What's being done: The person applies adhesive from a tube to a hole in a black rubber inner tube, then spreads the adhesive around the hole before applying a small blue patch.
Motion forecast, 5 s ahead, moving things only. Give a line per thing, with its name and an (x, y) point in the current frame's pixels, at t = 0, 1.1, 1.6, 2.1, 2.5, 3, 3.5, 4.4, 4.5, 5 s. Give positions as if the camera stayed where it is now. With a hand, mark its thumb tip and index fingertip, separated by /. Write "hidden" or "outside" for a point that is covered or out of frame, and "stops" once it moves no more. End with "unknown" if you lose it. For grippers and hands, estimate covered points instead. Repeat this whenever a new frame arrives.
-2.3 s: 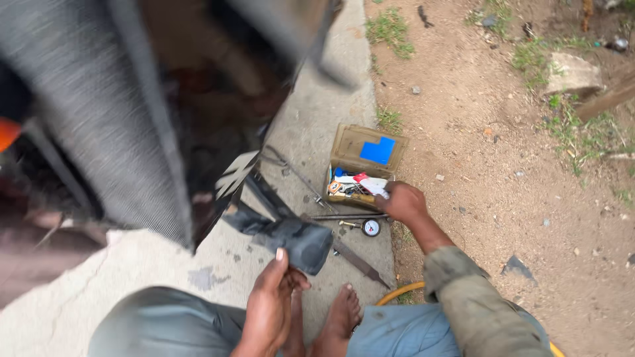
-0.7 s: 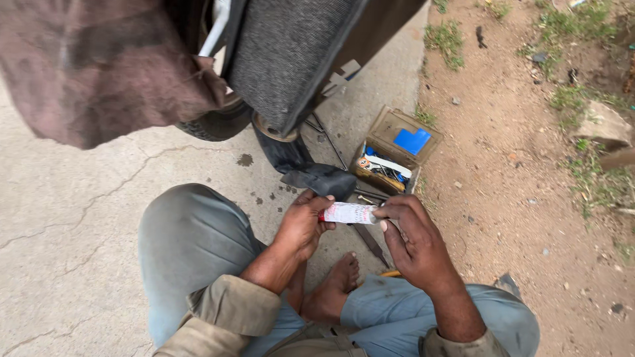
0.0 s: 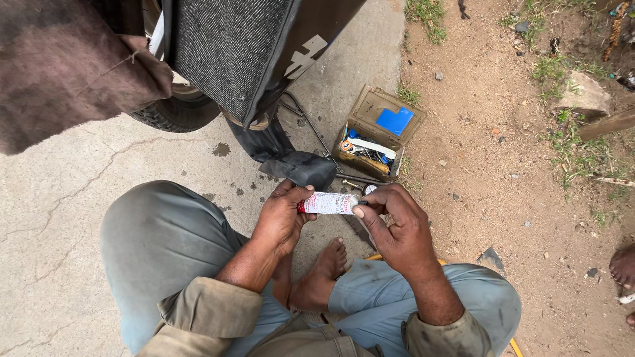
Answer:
red and white adhesive tube: (328, 203) (349, 210) (378, 162) (376, 159) (375, 156) (374, 156) (371, 163) (374, 157) (368, 157) (364, 161)
left hand: (309, 188)/(308, 187) (302, 173)/(313, 183) (299, 168)/(315, 177) (303, 168)/(317, 179) stops
right hand: (356, 214)/(365, 197) (357, 209)/(345, 212) (389, 156)/(378, 161) (374, 156)/(374, 162) (370, 155)/(370, 161) (371, 155)/(370, 163) (367, 161)/(368, 166) (371, 156)/(371, 160) (368, 158)/(368, 160) (363, 159)/(361, 161)

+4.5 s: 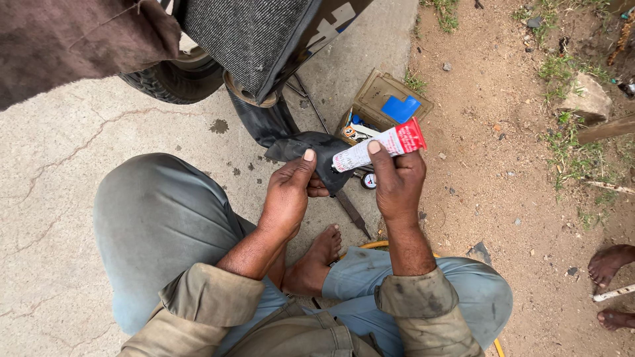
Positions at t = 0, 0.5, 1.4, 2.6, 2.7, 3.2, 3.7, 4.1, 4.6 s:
red and white adhesive tube: (380, 147) (376, 150) (330, 194) (320, 197) (338, 193) (400, 169) (394, 166) (397, 167) (387, 173)
black rubber inner tube: (313, 156) (315, 155) (330, 150) (325, 151) stops
left hand: (309, 155)/(325, 169) (308, 154)/(324, 168) (357, 201)/(336, 159) (348, 201)/(330, 169) (357, 212)/(333, 167) (359, 220)/(339, 169) (359, 220)/(337, 168) (351, 209)/(334, 170) (326, 177)/(334, 156)
right hand: (380, 147)/(379, 150) (374, 148)/(371, 150) (353, 196)/(329, 198) (353, 207)/(332, 213) (368, 202)/(348, 205) (436, 174)/(421, 173) (426, 170)/(413, 169) (430, 172)/(417, 171) (417, 177)/(405, 178)

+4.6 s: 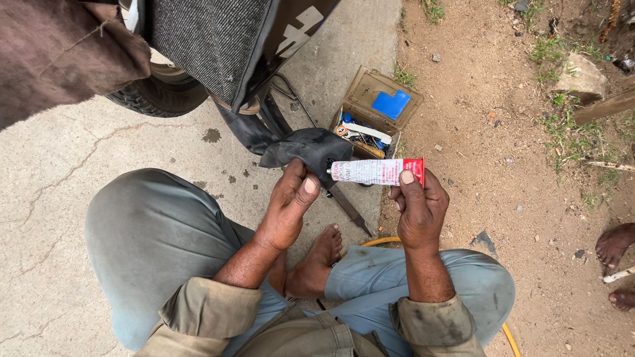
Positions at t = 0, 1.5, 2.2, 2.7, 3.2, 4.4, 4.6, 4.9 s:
red and white adhesive tube: (377, 172) (324, 204) (325, 211) (325, 212) (329, 210) (331, 218) stops
small black screw cap: hidden (372, 204) (355, 206) (343, 208) (347, 207) (350, 217) stops
left hand: (313, 181)/(323, 159) (331, 208)/(315, 174) (333, 216)/(320, 175) (336, 220)/(322, 172) (332, 222)/(323, 178) (336, 229)/(329, 180) stops
right hand: (407, 174)/(395, 175) (388, 201)/(370, 200) (348, 223)/(342, 214) (344, 219)/(347, 204) (332, 220)/(360, 211) (359, 221)/(355, 213) (360, 219)/(362, 212) (359, 214)/(363, 206)

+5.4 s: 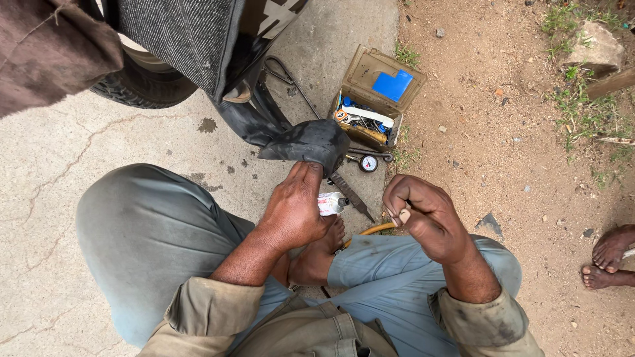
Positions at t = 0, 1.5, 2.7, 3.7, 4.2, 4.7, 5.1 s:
red and white adhesive tube: (325, 204) (390, 166) (375, 159) (372, 161) (373, 163) (364, 163) (374, 151)
small black screw cap: (343, 202) (338, 155) (327, 159) hidden hidden hidden hidden
left hand: (332, 215)/(320, 161) (290, 141)/(308, 139) (313, 158)/(314, 170) (308, 154)/(315, 161) (305, 155)/(315, 158) (306, 159)/(310, 168) (307, 160)/(311, 171)
right hand: (406, 219)/(403, 215) (368, 173)/(378, 150) (353, 171)/(361, 148) (351, 174)/(355, 152) (351, 174)/(356, 149) (342, 177)/(347, 152) (352, 163)/(358, 139)

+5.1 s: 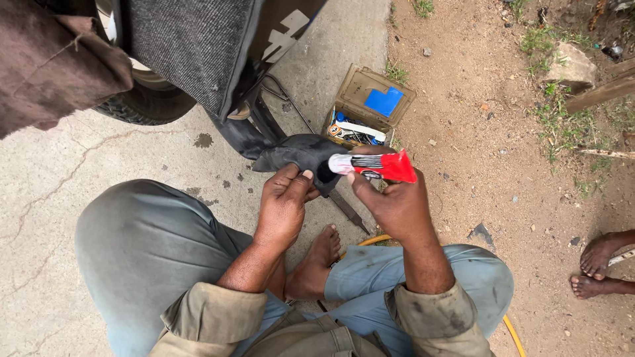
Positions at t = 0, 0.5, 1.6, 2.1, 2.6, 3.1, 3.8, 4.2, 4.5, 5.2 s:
red and white adhesive tube: (372, 166) (379, 168) (357, 175) (367, 175) (375, 178) (374, 175) (368, 180) (361, 171) (363, 169) (373, 175)
left hand: (308, 174)/(311, 185) (305, 171)/(310, 180) (307, 173)/(310, 184) (306, 170)/(308, 179) (300, 172)/(307, 175) (299, 171)/(307, 175) (301, 170)/(309, 172) (306, 173)/(306, 184) (308, 173)/(310, 184) (300, 171)/(307, 178)
right hand: (351, 177)/(357, 154) (359, 179)/(360, 157) (342, 191)/(344, 167) (346, 188)/(350, 167) (354, 189)/(358, 166) (354, 184)/(357, 161) (346, 189)/(352, 166) (342, 184)/(346, 161) (343, 184)/(345, 162) (353, 188)/(357, 164)

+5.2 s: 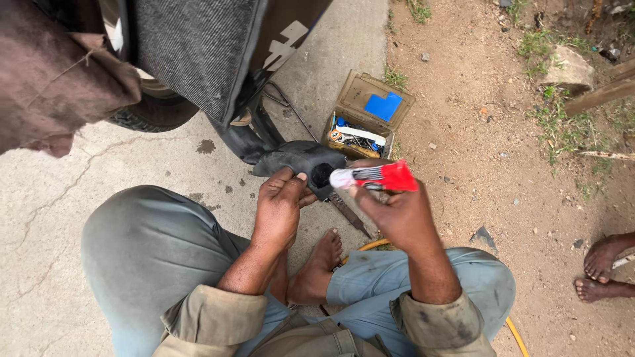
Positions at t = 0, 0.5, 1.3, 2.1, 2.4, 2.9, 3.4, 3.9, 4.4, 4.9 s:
red and white adhesive tube: (373, 178) (358, 181) (407, 164) (369, 167) (366, 173) (378, 184) (394, 171) (381, 154) (425, 161) (432, 161)
black rubber inner tube: (306, 164) (305, 163) (310, 167) (326, 185) (324, 196) (330, 204) (345, 190) (336, 168) (361, 164) (367, 161)
small black screw cap: hidden hidden (381, 208) (379, 209) (373, 217) (382, 225) (400, 213) hidden hidden hidden
left hand: (302, 175)/(309, 182) (303, 177)/(306, 186) (300, 177)/(309, 178) (301, 218)/(306, 208) (277, 307)/(255, 296) (284, 302)/(278, 268) (357, 236)/(338, 216) (308, 177)/(321, 193) (336, 169)/(353, 185) (344, 162)/(356, 185)
right hand: (353, 190)/(358, 167) (342, 198)/(345, 179) (406, 175)/(388, 167) (358, 174)/(355, 169) (355, 178)/(354, 177) (366, 187)/(362, 184) (383, 176)/(376, 168) (372, 161)/(366, 161) (414, 171)/(400, 168) (425, 168)/(406, 169)

